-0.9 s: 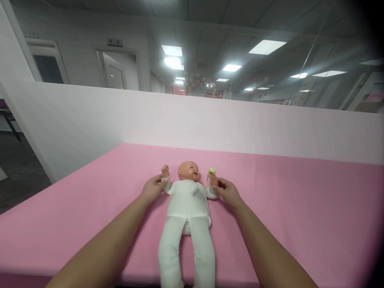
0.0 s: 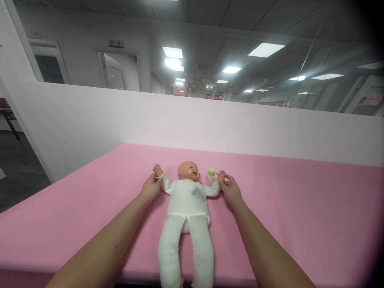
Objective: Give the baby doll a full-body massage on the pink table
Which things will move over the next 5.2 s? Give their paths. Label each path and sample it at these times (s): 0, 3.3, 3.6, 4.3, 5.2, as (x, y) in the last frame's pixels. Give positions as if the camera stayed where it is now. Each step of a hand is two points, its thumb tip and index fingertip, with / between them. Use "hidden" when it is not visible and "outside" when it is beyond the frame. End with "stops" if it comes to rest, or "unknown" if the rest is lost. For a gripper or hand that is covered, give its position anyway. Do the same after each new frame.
right hand: (219, 178)/(222, 174) (220, 181)/(225, 174) (210, 183)/(214, 170) (199, 192)/(189, 189) (220, 178)/(223, 172)

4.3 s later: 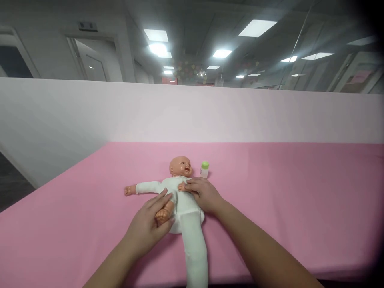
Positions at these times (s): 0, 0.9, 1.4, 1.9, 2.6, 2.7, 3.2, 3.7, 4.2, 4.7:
left hand: (170, 218)/(173, 195) (161, 244)/(162, 217) unknown
right hand: (193, 190)/(182, 189) (215, 172)/(218, 165) (217, 179)/(220, 174) (213, 175)/(219, 165) (191, 191)/(187, 190) (191, 190)/(188, 189) (193, 187)/(192, 183) (212, 172)/(215, 168) (218, 177)/(220, 175) (216, 175)/(220, 172)

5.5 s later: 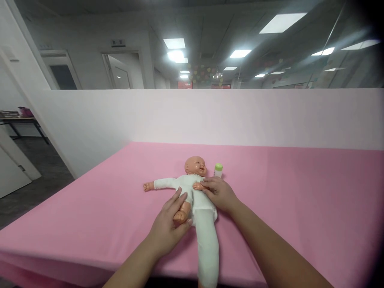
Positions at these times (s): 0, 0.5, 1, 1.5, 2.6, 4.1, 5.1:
left hand: (188, 218)/(185, 193) (186, 219)/(185, 194) (181, 226)/(181, 201) (168, 271)/(175, 239) (182, 222)/(180, 195) (166, 262)/(172, 228) (177, 217)/(173, 190)
right hand: (204, 187)/(197, 185) (207, 187)/(199, 181) (222, 175)/(222, 170) (227, 177)/(230, 176) (205, 186)/(200, 181) (229, 177)/(232, 169) (206, 186)/(198, 179)

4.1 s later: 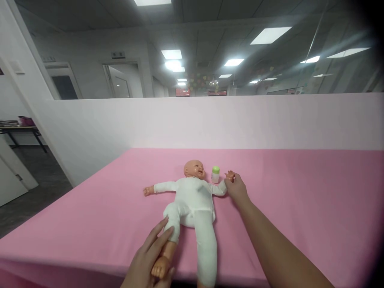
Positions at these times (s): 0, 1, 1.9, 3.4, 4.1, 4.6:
left hand: (167, 262)/(172, 228) (177, 219)/(172, 193) (178, 219)/(172, 192) (185, 221)/(183, 195) (181, 216)/(179, 192) (163, 253)/(167, 223)
right hand: (226, 179)/(229, 172) (204, 188)/(196, 182) (216, 177)/(221, 168) (206, 189)/(200, 182) (218, 176)/(221, 169) (228, 179)/(232, 176)

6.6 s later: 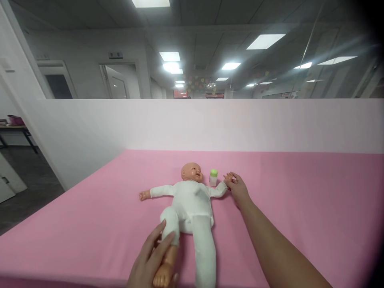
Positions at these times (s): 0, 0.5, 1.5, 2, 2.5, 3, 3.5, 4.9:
left hand: (169, 266)/(172, 235) outside/(164, 265) (162, 193)/(160, 184) (159, 187)/(159, 177) (162, 181)/(158, 174) (183, 191)/(187, 183) (183, 193)/(190, 183) (168, 179)/(169, 178)
right hand: (225, 179)/(230, 172) (226, 186)/(232, 179) (232, 180)/(241, 173) (230, 213)/(230, 205) outside/(199, 287) (206, 261)/(204, 232) (194, 214)/(193, 200) outside/(211, 277)

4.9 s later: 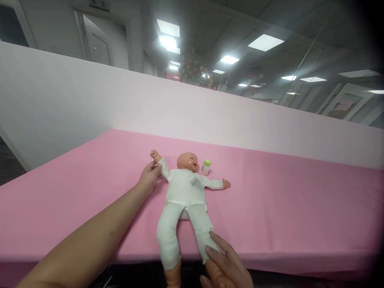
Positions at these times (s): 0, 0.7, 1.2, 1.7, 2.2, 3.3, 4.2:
left hand: (163, 164)/(163, 164) (176, 178)/(178, 169) (170, 172)/(170, 169) (161, 168)/(160, 168) (166, 169)/(165, 164) (172, 177)/(177, 168) (161, 165)/(159, 167)
right hand: (209, 268)/(207, 249) (182, 205)/(184, 192) (185, 208)/(187, 193) (202, 261)/(204, 243) (201, 276)/(202, 251) (188, 210)/(189, 196) (202, 287)/(205, 264)

